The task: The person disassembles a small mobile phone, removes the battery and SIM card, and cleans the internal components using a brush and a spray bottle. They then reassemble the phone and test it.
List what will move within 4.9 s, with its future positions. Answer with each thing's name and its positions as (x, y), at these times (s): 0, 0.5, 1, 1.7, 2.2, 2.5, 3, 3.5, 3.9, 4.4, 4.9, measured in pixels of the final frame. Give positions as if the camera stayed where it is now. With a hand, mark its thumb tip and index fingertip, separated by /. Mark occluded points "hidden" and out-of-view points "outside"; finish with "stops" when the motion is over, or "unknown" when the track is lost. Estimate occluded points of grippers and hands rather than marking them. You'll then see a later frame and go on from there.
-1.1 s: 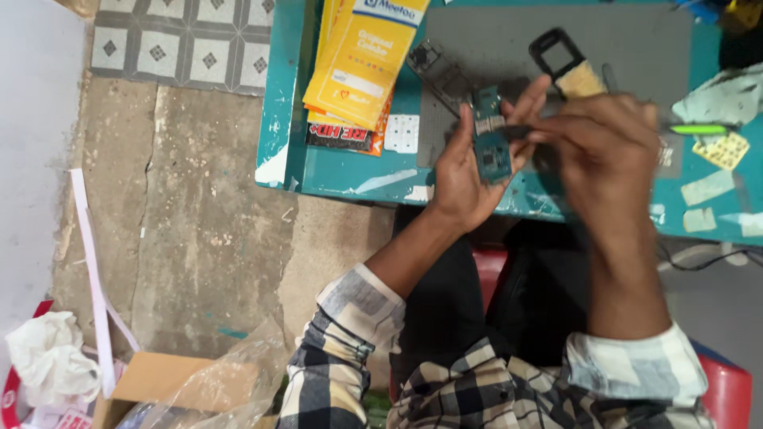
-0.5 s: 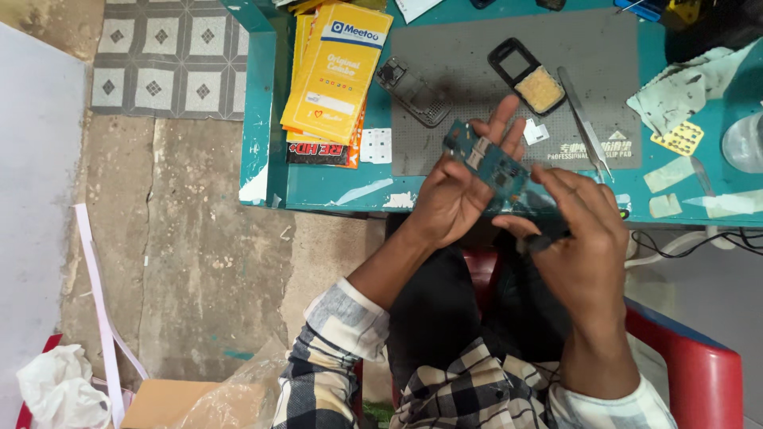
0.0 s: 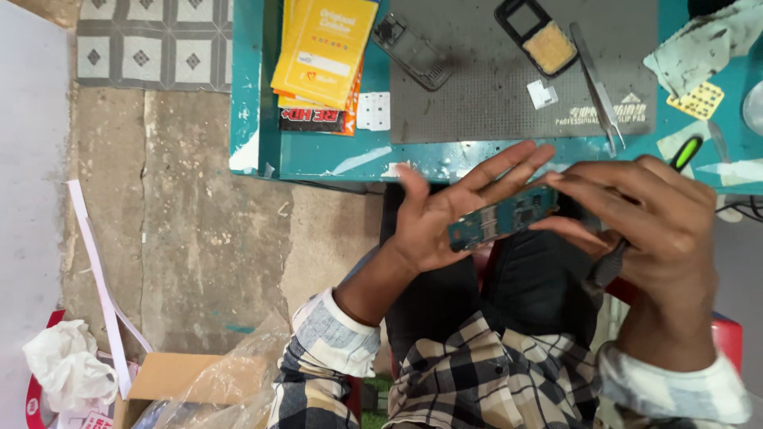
green phone circuit board: (503, 217) (483, 207) (474, 203) (477, 204) (482, 206) (484, 205) (486, 210) (482, 208) (476, 207) stops
black and green brush: (646, 210) (613, 165) (582, 214) (589, 159) (579, 162) (589, 155) (566, 132) (543, 101) (531, 120) (542, 103) (535, 101)
left hand: (407, 179)/(523, 154) (436, 170)/(507, 162) (459, 186)/(498, 152) (461, 191)/(499, 163) (469, 190)/(506, 169) (463, 189)/(506, 169) (459, 182)/(507, 178) (449, 169)/(507, 180) (448, 167)/(505, 172) (447, 168)/(503, 179) (445, 165)/(504, 173)
right hand: (541, 223)/(553, 176) (528, 209)/(514, 154) (534, 217)/(545, 207) (504, 188)/(508, 174) (499, 181)/(504, 182) (501, 186)/(504, 185) (490, 189)/(489, 178) (502, 183)/(484, 178) (495, 183)/(484, 178) (505, 192)/(489, 196) (477, 185)/(468, 173)

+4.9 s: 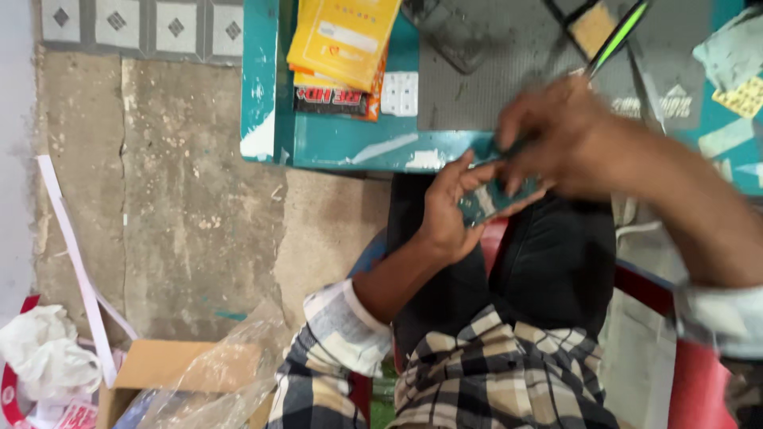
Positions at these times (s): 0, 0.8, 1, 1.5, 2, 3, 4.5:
black and green brush: (576, 88) (612, 203) (602, 206) (576, 214) (614, 181) (619, 158) (616, 162)
left hand: (463, 153)/(525, 163) (466, 154)/(534, 156) (469, 158)/(533, 160) (470, 171)/(528, 158) (467, 171)/(531, 163) (473, 168)/(534, 166) (478, 173)/(532, 171)
right hand: (505, 176)/(495, 164) (547, 209)/(565, 194) (537, 212)/(555, 199) (511, 207)/(530, 201) (532, 204)/(544, 197) (531, 184)/(544, 182) (524, 187)/(541, 178)

